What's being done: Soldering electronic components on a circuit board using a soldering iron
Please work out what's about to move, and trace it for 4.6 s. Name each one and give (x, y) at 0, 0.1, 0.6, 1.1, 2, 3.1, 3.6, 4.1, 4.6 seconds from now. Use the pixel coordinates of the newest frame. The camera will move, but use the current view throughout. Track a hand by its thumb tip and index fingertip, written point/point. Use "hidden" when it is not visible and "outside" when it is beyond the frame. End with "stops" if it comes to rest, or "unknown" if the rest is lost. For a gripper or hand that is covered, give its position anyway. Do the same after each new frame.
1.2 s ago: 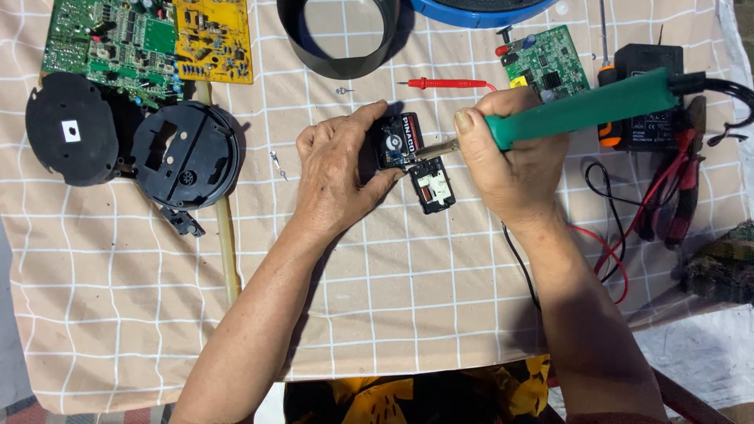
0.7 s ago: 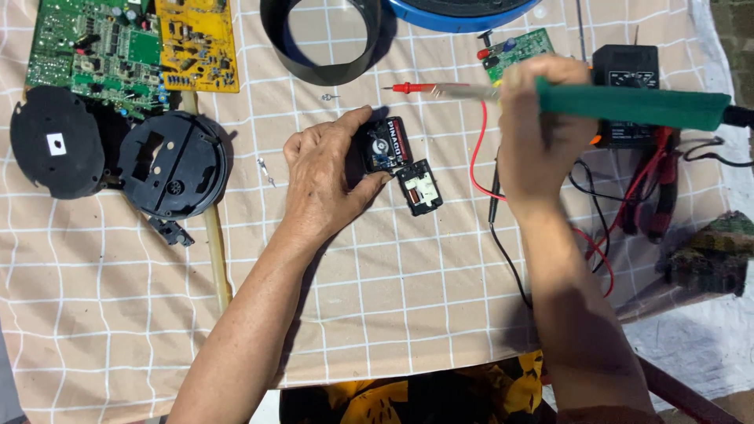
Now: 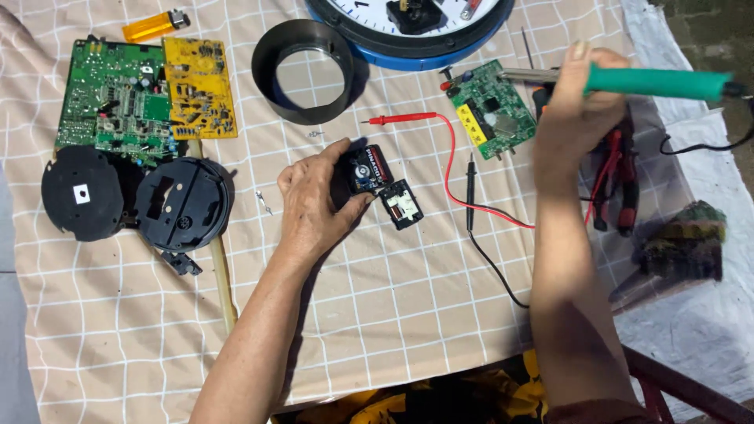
green-handled soldering iron: (627, 81) (651, 75) (631, 64) (624, 66) (649, 62) (591, 83) (567, 90) stops
right hand: (582, 49)/(582, 68) (610, 46)/(605, 67) (591, 49)/(589, 78) (587, 48)/(584, 82) (608, 46)/(608, 88) (568, 57)/(580, 49) (565, 67)/(567, 62) (571, 66)/(569, 70) (566, 70)/(567, 71)

